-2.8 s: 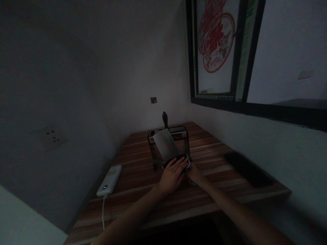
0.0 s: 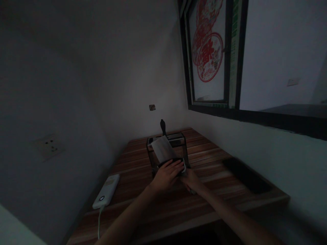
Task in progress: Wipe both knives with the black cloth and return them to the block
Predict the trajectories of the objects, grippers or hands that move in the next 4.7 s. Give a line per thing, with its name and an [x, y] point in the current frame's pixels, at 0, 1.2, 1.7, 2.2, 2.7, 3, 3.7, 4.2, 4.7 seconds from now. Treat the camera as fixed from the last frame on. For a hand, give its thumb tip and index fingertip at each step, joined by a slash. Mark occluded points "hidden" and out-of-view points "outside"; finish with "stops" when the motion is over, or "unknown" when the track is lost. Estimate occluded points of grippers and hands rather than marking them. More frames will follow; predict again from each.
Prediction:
steel cleaver: hidden [169, 158] [172, 154] [174, 154] [175, 155] [176, 150] [171, 151] stops
black cloth: [173, 163] [150, 139] [154, 167] [162, 173] [164, 174] [164, 175] [164, 175] [160, 172] [139, 150]
left hand: [179, 177]/[185, 168] [147, 141]/[148, 137] [148, 164]/[150, 160] [157, 167]/[158, 163] [160, 169]/[160, 165] [159, 169]/[160, 165] [160, 169]/[160, 165] [157, 169]/[158, 164] [134, 148]/[134, 144]

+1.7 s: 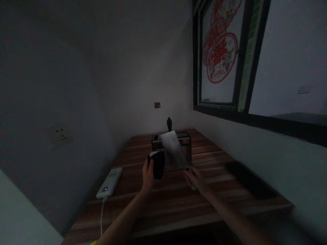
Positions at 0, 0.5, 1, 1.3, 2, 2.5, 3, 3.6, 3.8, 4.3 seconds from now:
black cloth: [158, 164] [165, 170] [167, 172] [167, 172] [166, 173] [163, 170] [145, 146] [161, 137] [162, 137] [172, 148]
left hand: [153, 160]/[154, 157] [160, 165]/[161, 161] [163, 166]/[163, 162] [162, 166]/[163, 162] [163, 167]/[163, 162] [161, 166]/[162, 162] [141, 144]/[140, 140] [169, 147]/[171, 136] [169, 146]/[172, 135] [177, 160]/[182, 148]
right hand: [185, 171]/[185, 174] [188, 172]/[188, 170] [184, 173]/[186, 169] [181, 170]/[185, 169] [177, 171]/[180, 170] [178, 171]/[180, 170] [178, 171]/[181, 170] [178, 172]/[180, 171] stops

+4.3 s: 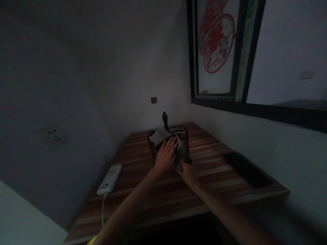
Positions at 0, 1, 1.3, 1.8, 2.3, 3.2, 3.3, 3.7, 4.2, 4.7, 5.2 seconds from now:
black cloth: [169, 143] [172, 148] [160, 137] [155, 132] [162, 138] [177, 158] [177, 158] [173, 148] [161, 135] [160, 132] [167, 141]
left hand: [174, 154]/[179, 142] [176, 158]/[181, 148] [167, 145]/[170, 136] [163, 138]/[165, 129] [169, 146]/[172, 137] [182, 170]/[188, 160] [183, 170]/[188, 160] [177, 159]/[182, 150] [168, 142]/[172, 133] [166, 136]/[169, 127] [173, 150]/[178, 141]

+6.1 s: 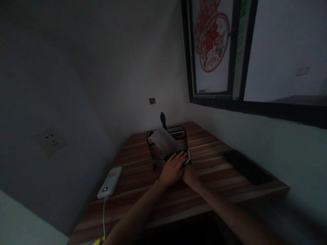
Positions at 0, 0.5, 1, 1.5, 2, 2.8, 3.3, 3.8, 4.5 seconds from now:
steel cleaver: [168, 144] [172, 149] [172, 146] [172, 148] [168, 146] [167, 143] [172, 147] [173, 148] hidden
black cloth: [177, 157] [162, 140] [155, 132] [158, 134] [178, 158] [171, 148] [156, 133] [160, 137] [177, 155]
left hand: [183, 168]/[188, 159] [169, 149]/[172, 141] [162, 135]/[162, 125] [166, 141]/[168, 131] [185, 170]/[190, 160] [176, 159]/[181, 149] [164, 139]/[167, 130] [168, 144]/[170, 134] [185, 167]/[189, 157]

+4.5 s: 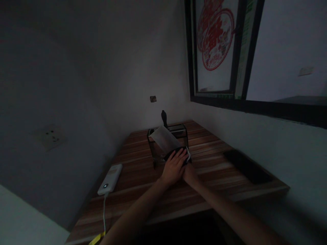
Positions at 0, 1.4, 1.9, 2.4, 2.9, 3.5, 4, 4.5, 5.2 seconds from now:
black cloth: [177, 154] [156, 131] [165, 138] [178, 156] [178, 154] [160, 133] [157, 130] [172, 143] [179, 156]
left hand: [185, 166]/[189, 156] [164, 134]/[163, 124] [172, 147]/[175, 137] [186, 168]/[191, 158] [184, 166]/[189, 156] [167, 139]/[170, 130] [165, 135]/[166, 125] [179, 153]/[182, 142] [186, 167]/[191, 157]

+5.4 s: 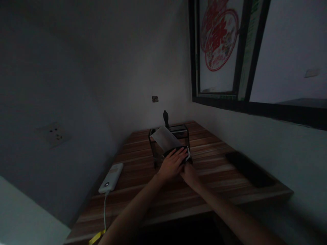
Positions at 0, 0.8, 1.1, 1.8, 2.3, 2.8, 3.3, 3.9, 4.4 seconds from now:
black cloth: [177, 153] [158, 130] [160, 133] [180, 158] [174, 149] [158, 130] [159, 132] [179, 158] [178, 155]
left hand: [183, 164]/[188, 155] [165, 134]/[165, 124] [168, 138]/[169, 128] [187, 170]/[192, 160] [180, 160]/[185, 150] [165, 135]/[166, 126] [167, 137]/[168, 128] [187, 170]/[191, 161] [183, 167]/[189, 157]

